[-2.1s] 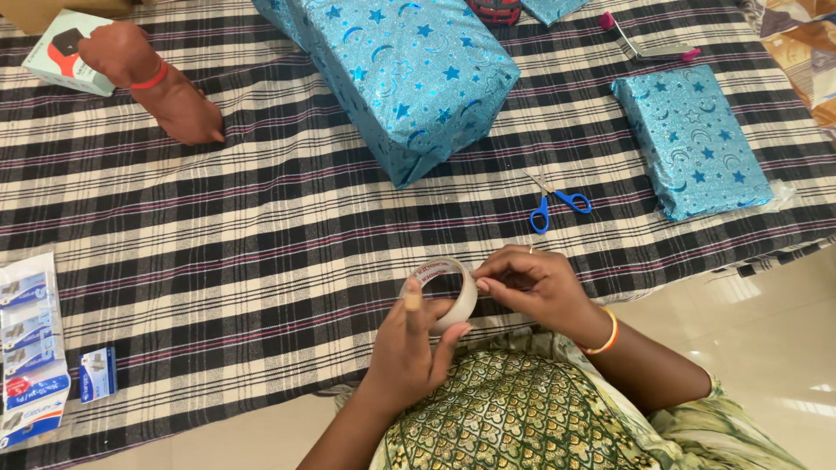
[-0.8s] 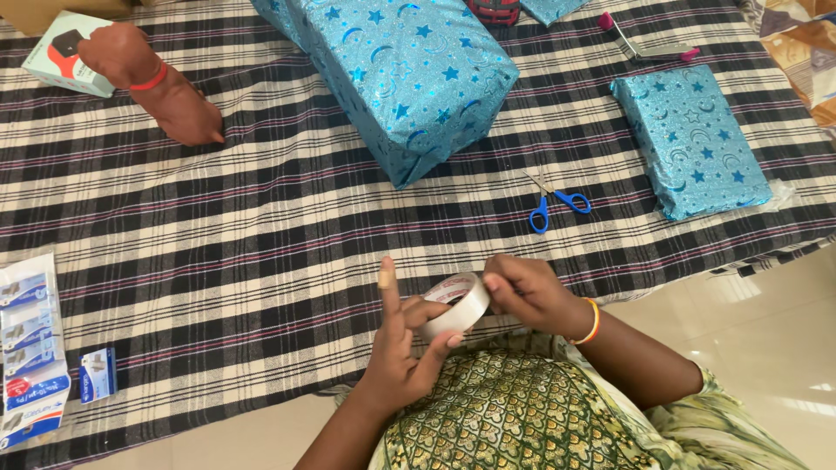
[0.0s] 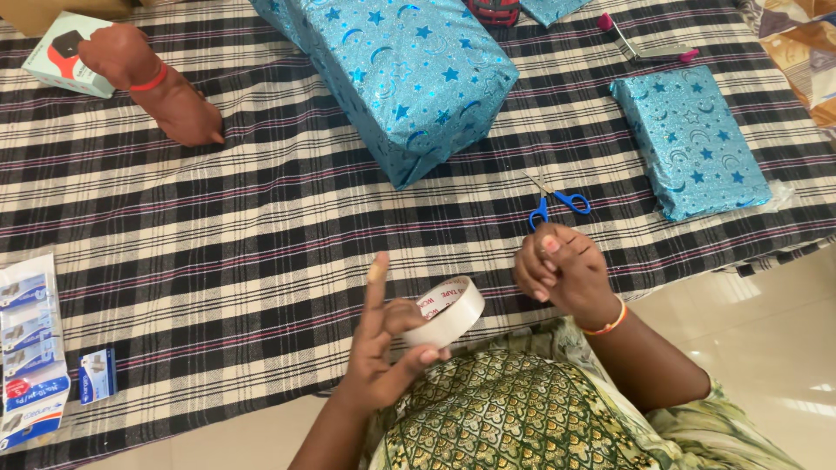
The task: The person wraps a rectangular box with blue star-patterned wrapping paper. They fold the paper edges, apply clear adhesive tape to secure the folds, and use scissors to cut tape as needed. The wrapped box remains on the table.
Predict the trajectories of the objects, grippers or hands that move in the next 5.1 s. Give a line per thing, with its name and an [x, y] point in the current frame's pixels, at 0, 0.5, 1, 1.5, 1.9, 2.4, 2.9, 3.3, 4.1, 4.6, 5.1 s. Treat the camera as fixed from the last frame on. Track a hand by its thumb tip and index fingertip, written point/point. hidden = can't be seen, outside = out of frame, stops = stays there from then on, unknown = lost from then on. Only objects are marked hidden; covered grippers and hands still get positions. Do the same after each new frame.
roll of clear adhesive tape: [447, 312] [371, 329] [336, 275] [384, 290] stops
small strip of clear tape: hidden hidden hidden hidden [490, 271] [490, 271] [483, 273] [483, 274] [478, 277] [483, 286] [469, 285]
left hand: [440, 352]/[401, 265] [356, 329]/[298, 251] [364, 262]/[287, 212] [461, 294]/[423, 222] [500, 305]/[448, 207] [479, 288]/[429, 206] [460, 279]/[410, 210] [462, 287]/[407, 212] [453, 292]/[444, 256] [455, 309]/[470, 290] [463, 316]/[479, 299]
right hand: [548, 239]/[553, 270] [593, 212]/[595, 244] [581, 217]/[584, 249] [542, 234]/[549, 267] [519, 251]/[520, 282] [520, 253]/[514, 276] [518, 253]/[508, 273] [522, 259]/[509, 259] [505, 254]/[509, 269] [504, 266]/[502, 280] [484, 280]/[478, 286]

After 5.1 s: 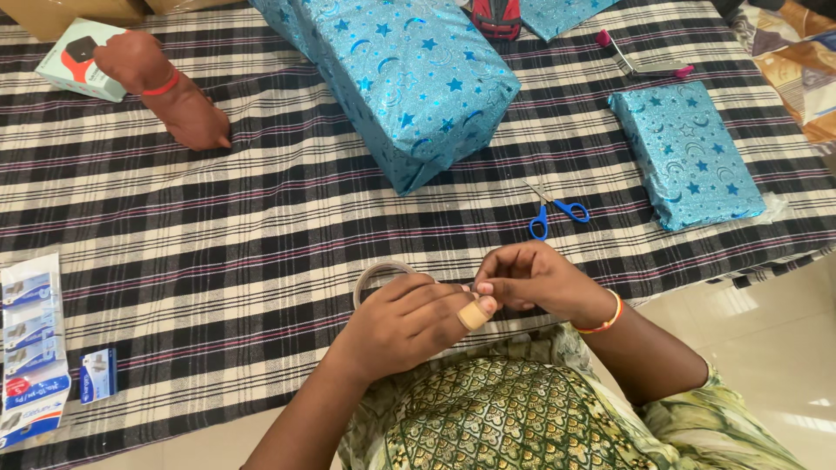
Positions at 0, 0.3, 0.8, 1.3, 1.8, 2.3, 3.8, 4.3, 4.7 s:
small strip of clear tape: [473, 290] [472, 293] [472, 297] [463, 259] [449, 217] [446, 193] hidden hidden hidden
left hand: [466, 320]/[483, 303] [469, 329]/[486, 312] [472, 333]/[490, 316] [443, 305]/[453, 277] [442, 244]/[357, 152] [435, 210]/[358, 139] [414, 169]/[328, 107] [403, 176]/[330, 104] [397, 198]/[331, 110]
right hand: [487, 285]/[481, 290] [481, 284]/[476, 296] [482, 298]/[480, 304] [481, 254]/[473, 247] [468, 225]/[464, 218] [462, 187]/[460, 175] [423, 156]/[438, 105] [409, 165]/[439, 104] [430, 158]/[440, 118]

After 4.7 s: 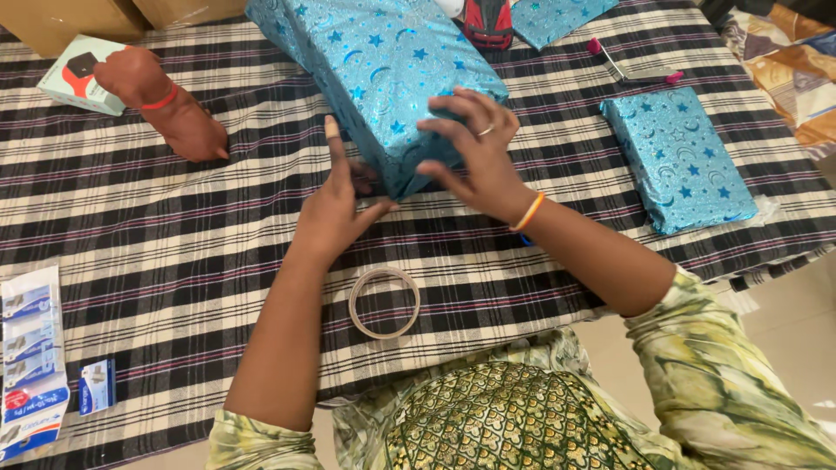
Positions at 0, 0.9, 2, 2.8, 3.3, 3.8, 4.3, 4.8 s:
large box in blue star wrapping paper: [384, 81] [384, 81] [371, 73] [403, 138] [393, 137] [384, 131] [394, 118] [411, 69]
left hand: [392, 208]/[325, 124] [389, 209]/[324, 125] [304, 124]/[250, 137] [279, 143]/[250, 77] [228, 205]/[188, 228] [343, 240]/[252, 245] [291, 195]/[220, 208] [229, 16]/[134, 19]
right hand: [423, 169]/[431, 129] [547, 100]/[552, 117] [469, 232]/[458, 140] [421, 341]/[370, 267] [552, 10]/[521, 43] [547, 16]/[483, 57] [579, 47]/[519, 84] [548, 251]/[502, 157]

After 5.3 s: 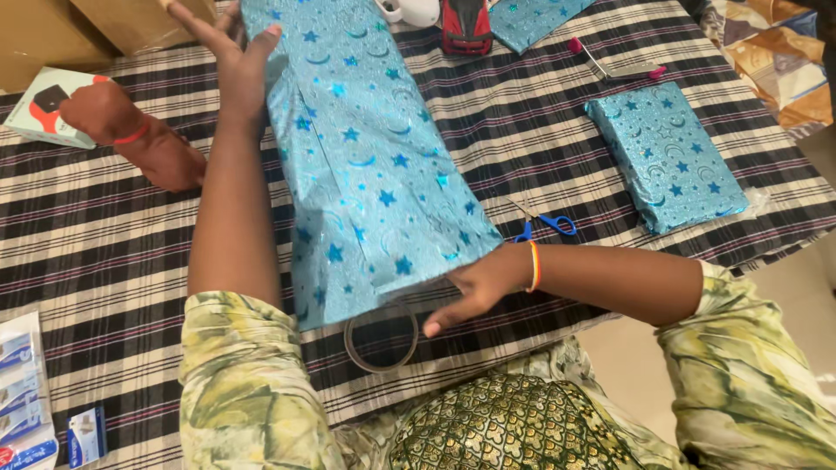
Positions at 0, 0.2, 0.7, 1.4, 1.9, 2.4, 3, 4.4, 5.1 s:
large box in blue star wrapping paper: [359, 144] [362, 134] [354, 142] [368, 141] [378, 124] [370, 129] stops
left hand: [266, 31]/[171, 3] [251, 32]/[181, 23] [277, 161]/[222, 157] [305, 129]/[251, 141] [308, 152]/[261, 136] [344, 218]/[275, 172] [376, 240]/[275, 198] [338, 246]/[281, 177] [357, 159]/[297, 83]
right hand: [437, 339]/[398, 314] [422, 312]/[396, 293] [470, 305]/[450, 303] [470, 103]/[409, 123] [505, 99]/[446, 118] [510, 137]/[460, 155] [459, 254]/[447, 240] [401, 269]/[398, 246] [357, 279]/[390, 257]

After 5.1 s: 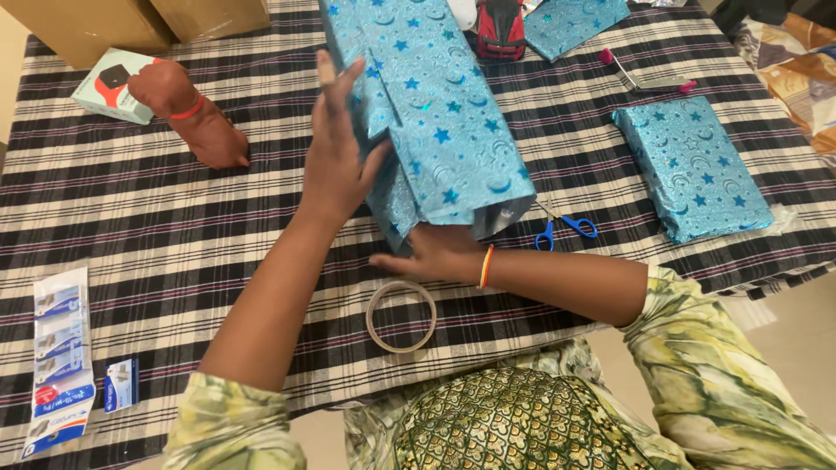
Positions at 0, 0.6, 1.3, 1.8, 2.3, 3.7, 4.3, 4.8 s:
roll of clear adhesive tape: [401, 316] [401, 316] [401, 316] [401, 316] [401, 316] [450, 284] [443, 299] [445, 268]
left hand: [390, 144]/[343, 64] [385, 144]/[309, 98] [396, 205]/[395, 153] [410, 208]/[404, 159] [416, 213]/[414, 162] [463, 325]/[407, 198] [447, 307]/[408, 197] [447, 285]/[406, 199]
right hand: [381, 263]/[413, 245] [463, 267]/[460, 256] [474, 206]/[469, 179] [468, 195]/[449, 184] [465, 191]/[444, 174] [485, 309]/[463, 256] [476, 298]/[467, 289] [478, 266]/[474, 270]

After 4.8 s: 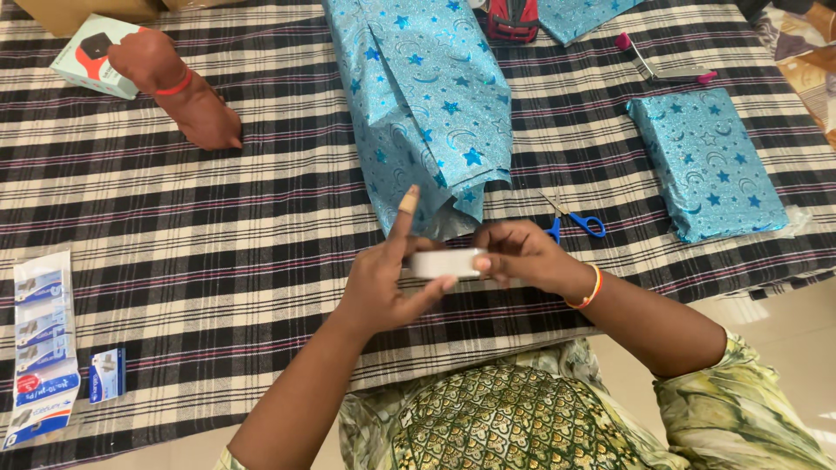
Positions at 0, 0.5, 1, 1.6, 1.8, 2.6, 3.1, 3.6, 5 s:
left hand: [448, 281]/[408, 190] [420, 255]/[386, 186] [447, 284]/[416, 197] [445, 281]/[420, 197] [448, 274]/[421, 195] stops
right hand: [480, 262]/[476, 265] [493, 276]/[477, 272] [492, 277]/[480, 270] [489, 284]/[466, 266] [489, 280]/[471, 265] stops

